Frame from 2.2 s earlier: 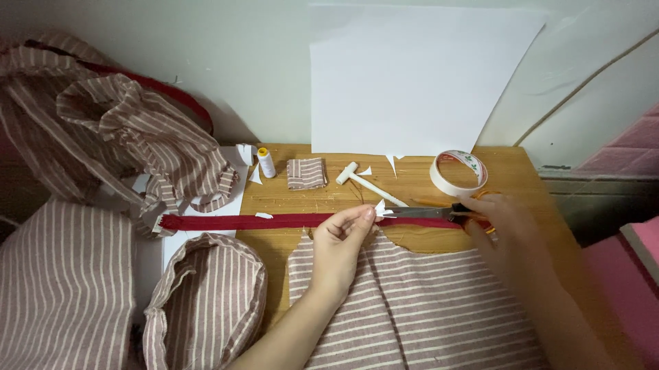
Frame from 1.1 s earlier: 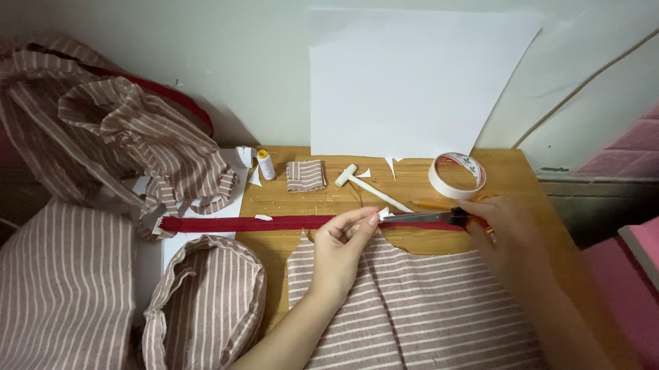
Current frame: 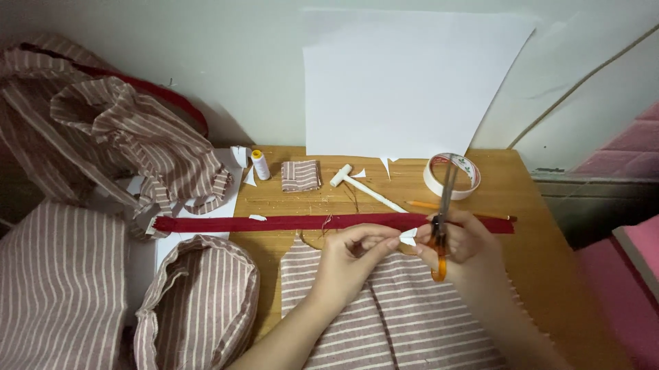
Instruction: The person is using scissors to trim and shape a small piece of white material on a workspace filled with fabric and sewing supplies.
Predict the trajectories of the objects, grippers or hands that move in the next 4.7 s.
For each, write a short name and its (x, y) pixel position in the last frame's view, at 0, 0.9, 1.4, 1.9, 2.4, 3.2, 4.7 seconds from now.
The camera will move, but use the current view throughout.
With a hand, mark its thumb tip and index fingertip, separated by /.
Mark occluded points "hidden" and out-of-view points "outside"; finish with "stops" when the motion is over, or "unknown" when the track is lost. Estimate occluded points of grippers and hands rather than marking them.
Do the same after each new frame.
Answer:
orange-handled scissors: (441, 223) (439, 226) (439, 226) (442, 234) (447, 234) (443, 231) (411, 240)
small white paper piece: (408, 237) (415, 239) (417, 240) (416, 248) (415, 248) (414, 246) (371, 212)
left hand: (397, 246)/(400, 233) (403, 255)/(409, 245) (404, 259)/(413, 245) (399, 253)/(406, 245) (404, 252)/(408, 244) (408, 258)/(413, 239) (367, 223)/(366, 211)
right hand: (411, 254)/(427, 226) (408, 253)/(422, 240) (409, 253)/(426, 238) (407, 264)/(426, 237) (423, 257)/(434, 235) (416, 259)/(429, 232) (414, 280)/(407, 231)

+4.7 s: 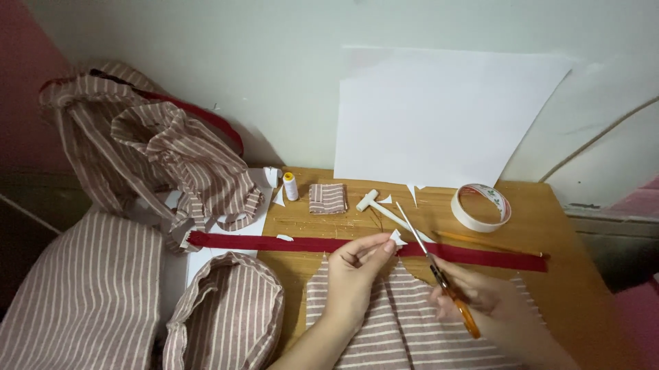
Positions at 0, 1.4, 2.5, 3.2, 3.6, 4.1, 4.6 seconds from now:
small white paper piece: (397, 238) (412, 251) stops
left hand: (394, 250)/(392, 238) (407, 257)/(406, 252) (405, 255)/(406, 257) (406, 256)/(405, 256) (404, 254)/(402, 256) stops

